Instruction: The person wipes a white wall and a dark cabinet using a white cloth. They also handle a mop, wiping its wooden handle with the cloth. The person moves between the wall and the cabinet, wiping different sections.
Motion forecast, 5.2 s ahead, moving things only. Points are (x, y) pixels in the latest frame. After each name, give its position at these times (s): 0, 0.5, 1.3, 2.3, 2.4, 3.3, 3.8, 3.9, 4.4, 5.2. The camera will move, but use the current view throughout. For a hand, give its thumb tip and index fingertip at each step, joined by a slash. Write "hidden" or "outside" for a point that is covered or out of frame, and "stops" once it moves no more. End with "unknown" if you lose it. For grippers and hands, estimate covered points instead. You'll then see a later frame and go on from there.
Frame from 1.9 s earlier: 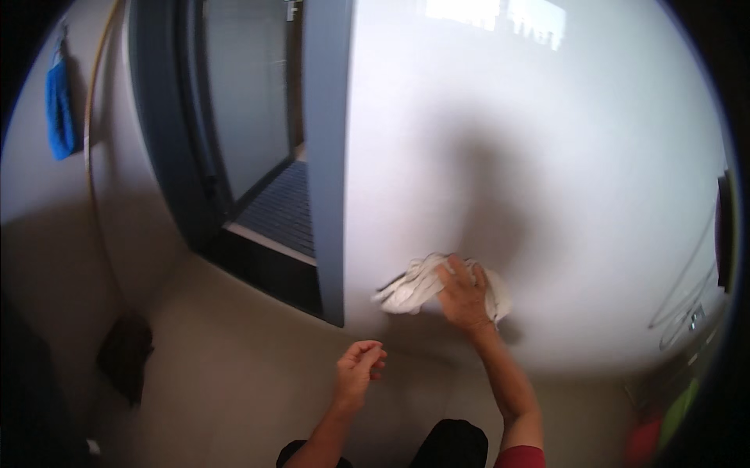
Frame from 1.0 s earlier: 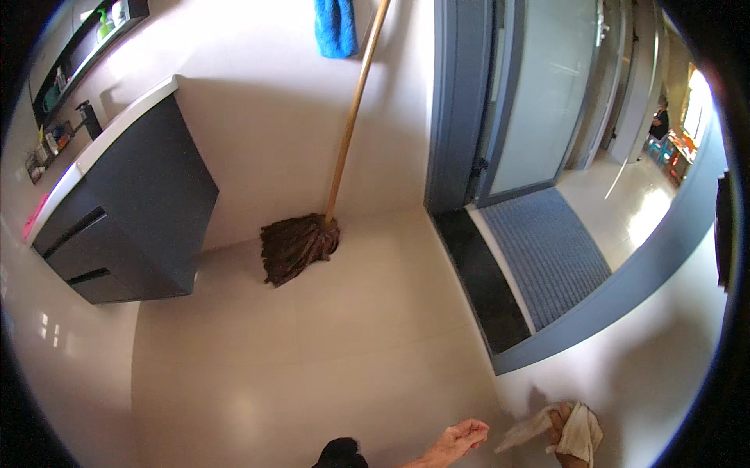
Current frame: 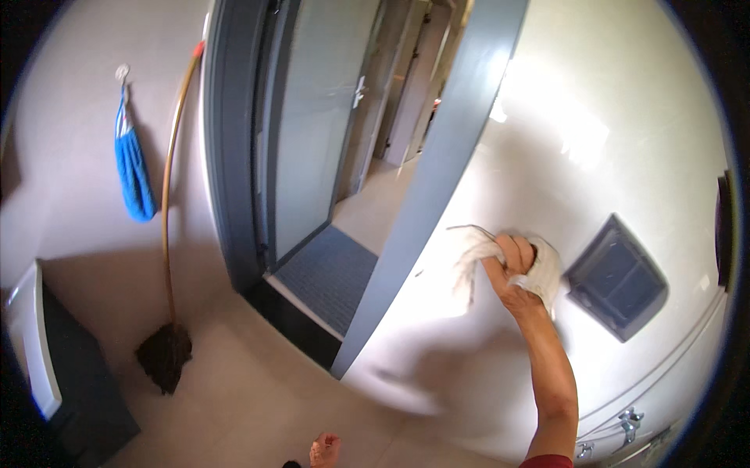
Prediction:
white cloth: (486, 260) (465, 259) (538, 42) (528, 16) (524, 68) (689, 159) (655, 141) (604, 119) (706, 232) (701, 210)
left hand: (329, 439)/(336, 436) (339, 442)/(338, 437) (414, 343)/(404, 330) (495, 159)/(464, 99) (490, 163)/(465, 113) (483, 136)/(452, 90) (487, 137)/(452, 90) (487, 138)/(454, 91) (471, 132)/(445, 86) (475, 133)/(447, 89)
right hand: (496, 259)/(497, 257) (481, 263)/(480, 252) (560, 51)/(544, 26) (557, 23)/(550, 5) (550, 81)/(549, 59) (679, 143)/(699, 144) (656, 140)/(663, 132) (624, 134)/(625, 130) (709, 211)/(717, 225) (701, 189)/(712, 192)

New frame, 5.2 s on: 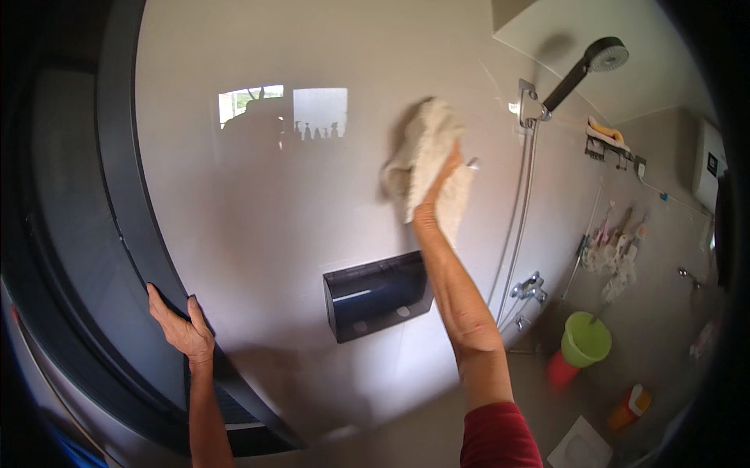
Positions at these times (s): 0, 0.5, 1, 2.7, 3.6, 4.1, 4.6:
white cloth: (429, 161) (335, 181) (475, 256) (287, 361) (292, 406) (253, 315) (276, 371)
left hand: (187, 297)/(149, 285) (184, 294)/(146, 283) (174, 297)/(138, 287) (189, 294)/(145, 280) (192, 299)/(148, 285) (199, 296)/(151, 282) (209, 299)/(158, 282)
right hand: (420, 144)/(438, 131) (370, 193)/(368, 183) (482, 257)/(483, 242) (268, 350)/(273, 330) (305, 408)/(299, 400) (261, 320)/(247, 298) (265, 387)/(250, 387)

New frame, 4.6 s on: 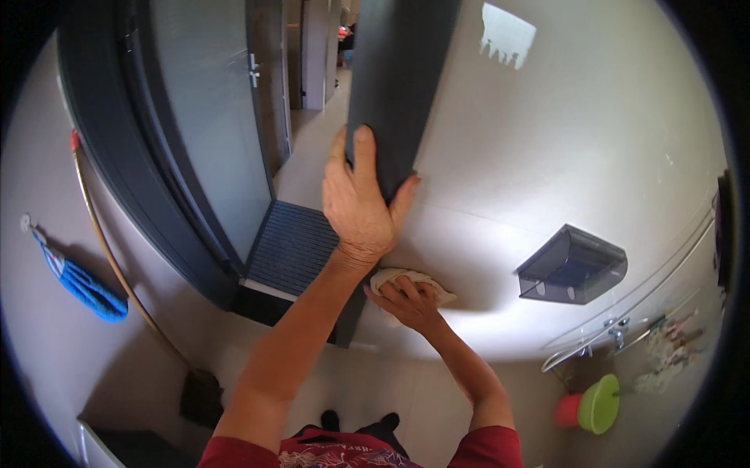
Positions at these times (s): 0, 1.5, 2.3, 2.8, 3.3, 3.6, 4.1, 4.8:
white cloth: (410, 283) (332, 333) (69, 108) (98, 179) (58, 114) (80, 139) (93, 147) (82, 176)
wooden-handled mop with red tip: (138, 304) (138, 304) (102, 226) (107, 232) (97, 256) (76, 289) (47, 345) (58, 385)
left hand: (412, 179)/(358, 126) (279, 287)/(284, 282) (108, 224)/(90, 216) (105, 213)/(99, 212) (96, 231)/(88, 237) (67, 264)/(62, 271) (26, 322)/(28, 334) unknown
right hand: (387, 294)/(372, 288) (338, 338)/(332, 335) (75, 84)/(62, 74) (97, 172)/(89, 169) (59, 91)/(47, 87) (72, 121)/(65, 112) (88, 128)/(77, 121) (82, 151)/(74, 138)

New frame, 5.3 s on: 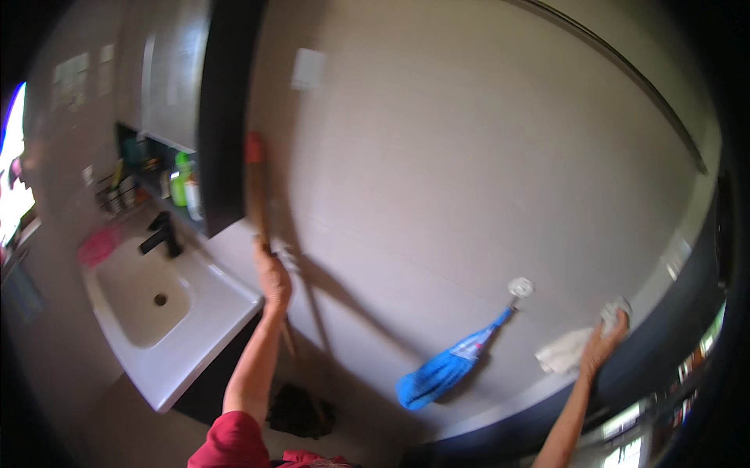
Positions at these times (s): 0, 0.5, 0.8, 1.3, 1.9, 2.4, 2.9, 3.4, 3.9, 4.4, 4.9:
white cloth: (580, 342) (570, 329) (536, 288) (610, 257) (596, 215) (634, 218) (536, 241) (508, 157) (527, 175) (525, 336) (551, 312)
wooden-handled mop with red tip: (275, 298) (265, 278) stops
left hand: (272, 255)/(257, 236) (277, 248)/(249, 231) (438, 266)/(444, 231) unknown
right hand: (604, 323)/(620, 311) (598, 317)/(614, 317) (527, 274)/(531, 257) (638, 248)/(660, 241) (603, 178)/(611, 154) (655, 193)/(675, 183) (530, 222)/(521, 201) (528, 107)/(536, 69) (543, 139)/(540, 107) (526, 336)/(548, 331) (542, 305)/(564, 289)

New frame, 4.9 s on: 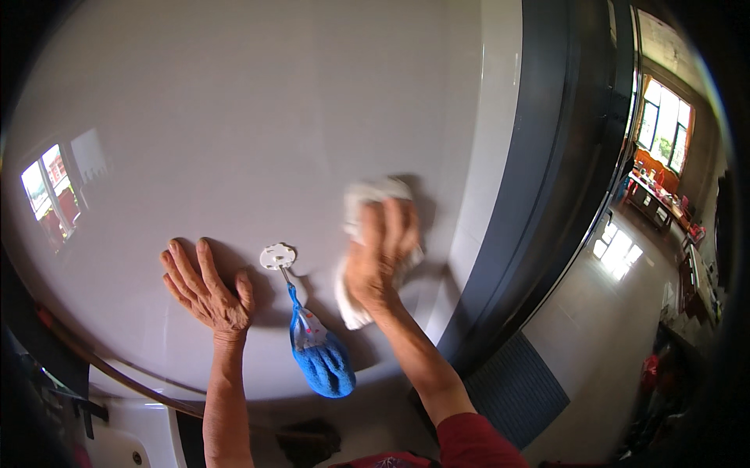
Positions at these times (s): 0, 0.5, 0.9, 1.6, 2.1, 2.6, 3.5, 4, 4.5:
white cloth: (373, 240) (415, 270) (389, 275) (146, 205) (102, 200) (125, 198) (70, 208) (81, 268) (161, 205)
left hand: (237, 268)/(198, 240) (233, 270)/(195, 242) (234, 275)/(197, 248) (264, 282)/(227, 252) (134, 315)/(104, 309) (137, 313)/(108, 307) (144, 309)/(112, 304) stops
right hand: (359, 237)/(366, 206) (415, 262)/(434, 245) (386, 271)/(392, 254) (119, 238)/(92, 237) (78, 207)/(55, 194) (111, 149)/(80, 128) (46, 159)/(29, 148) (63, 284)/(47, 282) (159, 152)/(133, 118)

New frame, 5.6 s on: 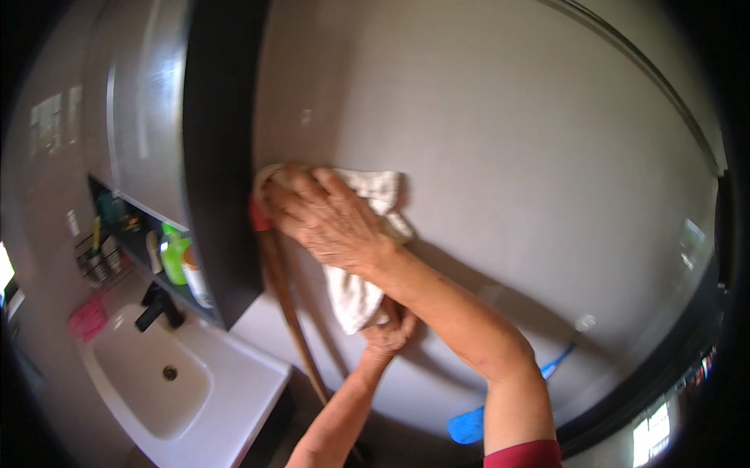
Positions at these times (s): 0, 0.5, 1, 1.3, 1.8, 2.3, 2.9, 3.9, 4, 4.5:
white cloth: (352, 234) (573, 196) (642, 309) (621, 311) (480, 316) (436, 312) (345, 338) (307, 349) (318, 362) (322, 331)
wooden-handled mop with red tip: (305, 357) (305, 357) (305, 357) (305, 357) (304, 357) (316, 357) (285, 394) (268, 426) (266, 430) (276, 430)
left hand: (412, 305)/(385, 281) (400, 297)/(375, 269) (386, 294)/(368, 266) (382, 298)/(354, 273) (312, 345)/(277, 333) (329, 355)/(316, 354) (302, 399)/(292, 395) (296, 428)/(284, 421) (295, 432)/(283, 425) (300, 434)/(289, 428)
right hand: (292, 219)/(276, 194) (582, 143)/(582, 102) (661, 282)/(677, 273) (638, 286)/(652, 270) (465, 298)/(462, 274) (426, 293)/(398, 273) (314, 337)/(293, 318) (284, 350)/(270, 334) (295, 366)/(280, 352) (312, 336)/(296, 318)

